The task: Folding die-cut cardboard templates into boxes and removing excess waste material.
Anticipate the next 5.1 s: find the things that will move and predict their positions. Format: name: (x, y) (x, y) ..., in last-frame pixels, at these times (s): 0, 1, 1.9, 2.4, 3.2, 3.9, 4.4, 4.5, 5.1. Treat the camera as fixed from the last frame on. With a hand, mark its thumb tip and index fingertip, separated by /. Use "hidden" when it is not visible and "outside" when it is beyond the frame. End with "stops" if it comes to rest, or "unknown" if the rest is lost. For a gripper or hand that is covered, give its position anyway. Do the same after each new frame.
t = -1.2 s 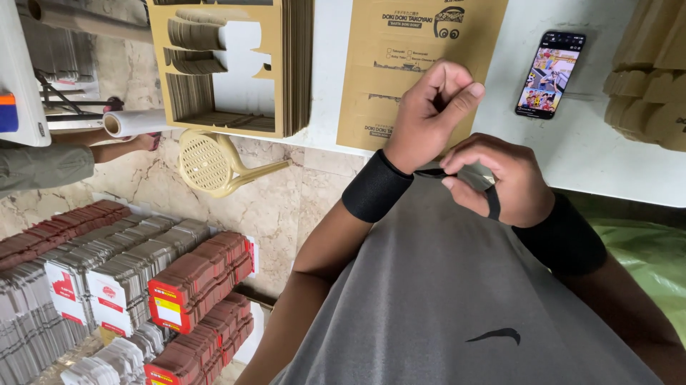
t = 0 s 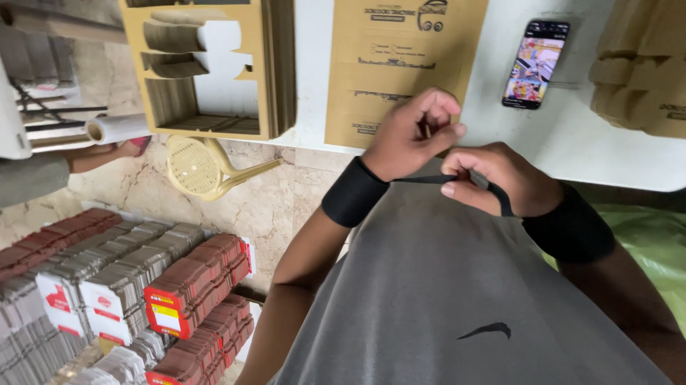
left hand: (459, 127)/(453, 117) (431, 180)/(439, 121) (475, 217)/(467, 90) (447, 74)/(453, 11) (505, 14)/outside (490, 74)/(475, 7) (389, 86)/(397, 62) (375, 67)/(383, 44) (409, 24)/(419, 1)
right hand: (444, 186)/(461, 186) (430, 178)/(445, 184) (438, 177)/(439, 180) (430, 163)/(427, 138) (392, 151)/(382, 117) (403, 140)/(409, 147) (498, 74)/(471, 76) (456, 97)/(449, 78) (359, 158)/(338, 128)

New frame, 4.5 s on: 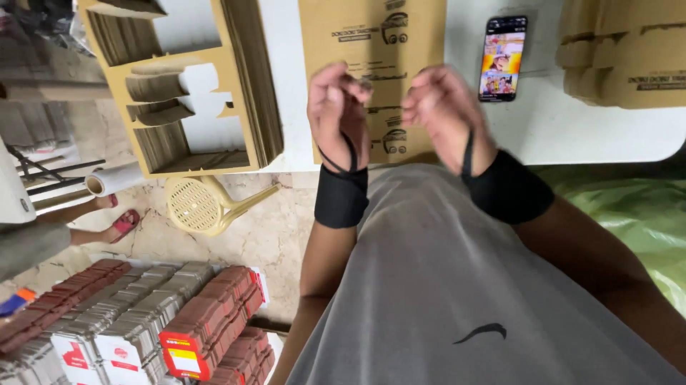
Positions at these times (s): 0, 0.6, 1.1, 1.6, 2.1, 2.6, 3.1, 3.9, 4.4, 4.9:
stack of printed brown cardboard sheets: (373, 51) (373, 51) (373, 51) (373, 51) (373, 51) (350, 66) (372, 50) (358, 63) (356, 60) (330, 46)
left hand: (340, 90)/(345, 69) (356, 51)/(361, 29) (398, 118)/(356, 48) (386, 197)/(348, 134) (318, 161)/(306, 176) (314, 150)/(309, 138) (329, 160)/(315, 146) (330, 161)/(318, 145) (331, 148)/(322, 148) (302, 130)/(307, 135)
right hand: (422, 105)/(414, 89) (339, 177)/(316, 151) (406, 132)/(404, 111) (360, 160)/(364, 131) (351, 153)/(369, 176) (436, 157)/(439, 167) (427, 151)/(442, 140) (433, 153)/(447, 142) (428, 148)/(447, 142) (442, 155)/(449, 126)

